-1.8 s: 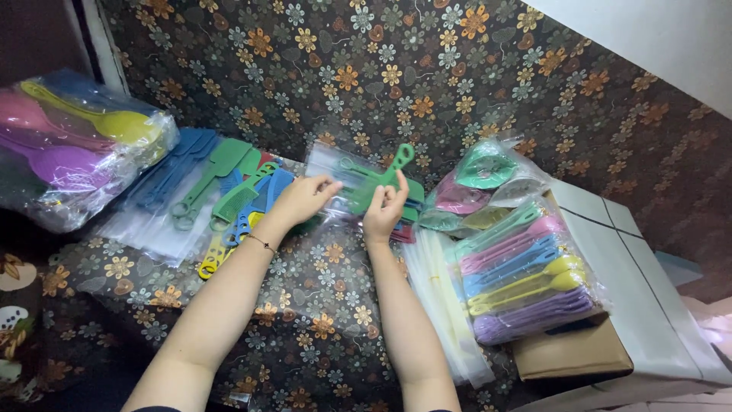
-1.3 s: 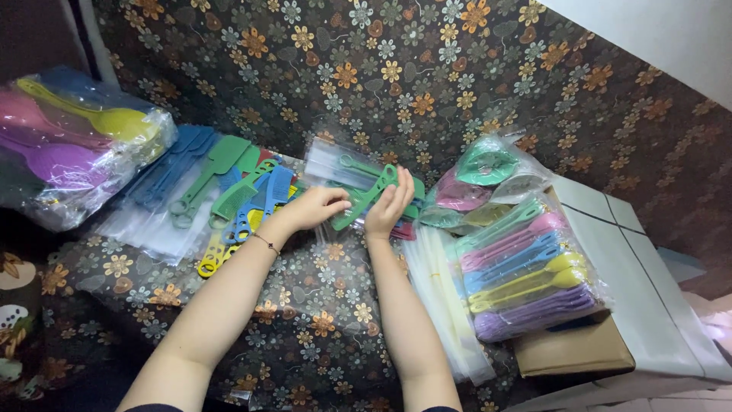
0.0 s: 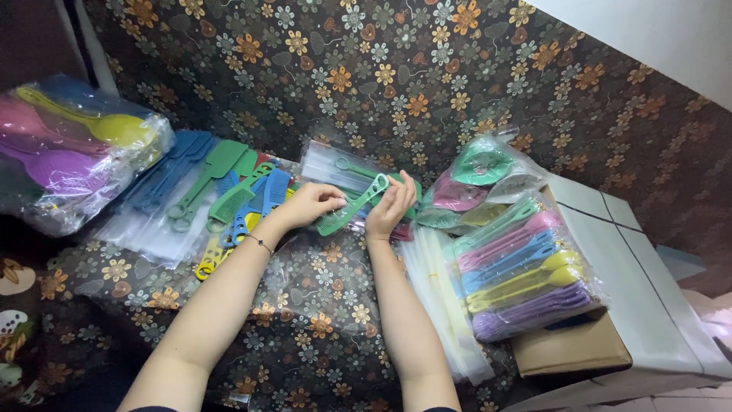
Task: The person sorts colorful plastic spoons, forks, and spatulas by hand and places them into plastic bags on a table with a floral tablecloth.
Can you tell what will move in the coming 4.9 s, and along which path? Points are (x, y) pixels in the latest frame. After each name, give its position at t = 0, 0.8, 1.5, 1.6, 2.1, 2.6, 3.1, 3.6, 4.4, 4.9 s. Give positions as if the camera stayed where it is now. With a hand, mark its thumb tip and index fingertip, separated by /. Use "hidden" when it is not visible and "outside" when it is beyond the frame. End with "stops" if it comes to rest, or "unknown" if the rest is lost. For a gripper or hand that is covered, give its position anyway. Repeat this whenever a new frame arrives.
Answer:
green plastic comb: (352, 206) (348, 205) (330, 217) (331, 217) (363, 198) (365, 190) (365, 186) (365, 187) (336, 164) (317, 159)
clear plastic sleeve: (319, 229) (320, 222) (325, 220) (326, 220) (353, 202) (358, 193) (362, 187) (362, 189) (340, 167) (322, 160)
left hand: (343, 206)/(347, 200) (342, 202)/(342, 197) (344, 200)/(347, 195) (343, 196)/(347, 194) (348, 216)/(346, 191) (347, 208)/(351, 178) (350, 197)/(357, 173) (354, 198)/(361, 182) (324, 173)/(328, 178) (331, 183)/(328, 189)
right hand: (396, 186)/(387, 180) (389, 186)/(389, 182) (370, 188)/(368, 193) (371, 187)/(368, 192) (402, 185)/(402, 182) (404, 180)/(403, 180) (398, 181)/(391, 188) (379, 181)/(381, 190) (387, 174)/(375, 183) (369, 179)/(358, 189)

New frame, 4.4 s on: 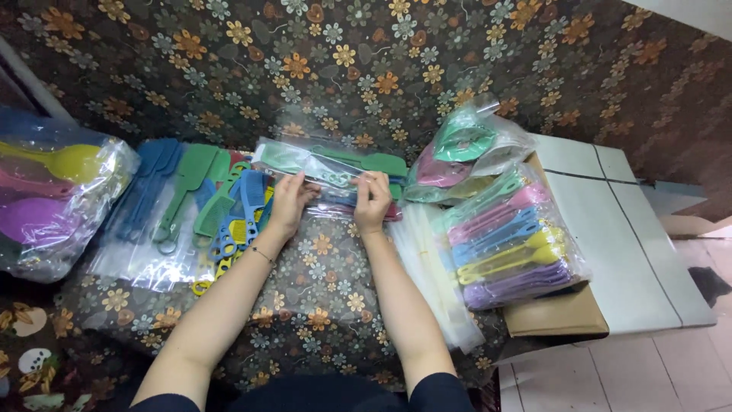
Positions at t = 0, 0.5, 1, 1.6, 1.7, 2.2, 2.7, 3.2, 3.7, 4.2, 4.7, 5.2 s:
green plastic comb: (309, 168) (289, 167) (289, 158) (347, 208) (348, 210) (350, 211) (345, 207) stops
clear plastic sleeve: (313, 169) (295, 165) (288, 154) (345, 208) (346, 211) (348, 209) (341, 204) stops
green spatula in clear bag: (355, 159) (355, 159) (355, 159) (355, 159) (355, 159) (355, 159) (355, 159) (351, 163) (348, 178) (348, 180) (353, 176) (353, 176)
left hand: (301, 173)/(306, 176) (310, 178)/(309, 184) (313, 184)/(313, 168) (336, 209)/(353, 197) (329, 212)/(350, 202) (321, 221)/(342, 214) (330, 216)/(338, 194) (337, 207)/(335, 188) (337, 215)/(338, 178) (337, 215)/(336, 180) (342, 210)/(343, 190) (335, 200)/(340, 193)
right hand: (362, 176)/(351, 184) (344, 185)/(335, 193) (385, 176)/(368, 183) (408, 177)/(405, 165) (405, 176)/(402, 166) (414, 173)/(409, 166) (401, 171)/(398, 165) (347, 179)/(346, 173) (362, 173)/(359, 167) (357, 175)/(362, 164) (428, 210)/(431, 204) (434, 217)/(432, 210)

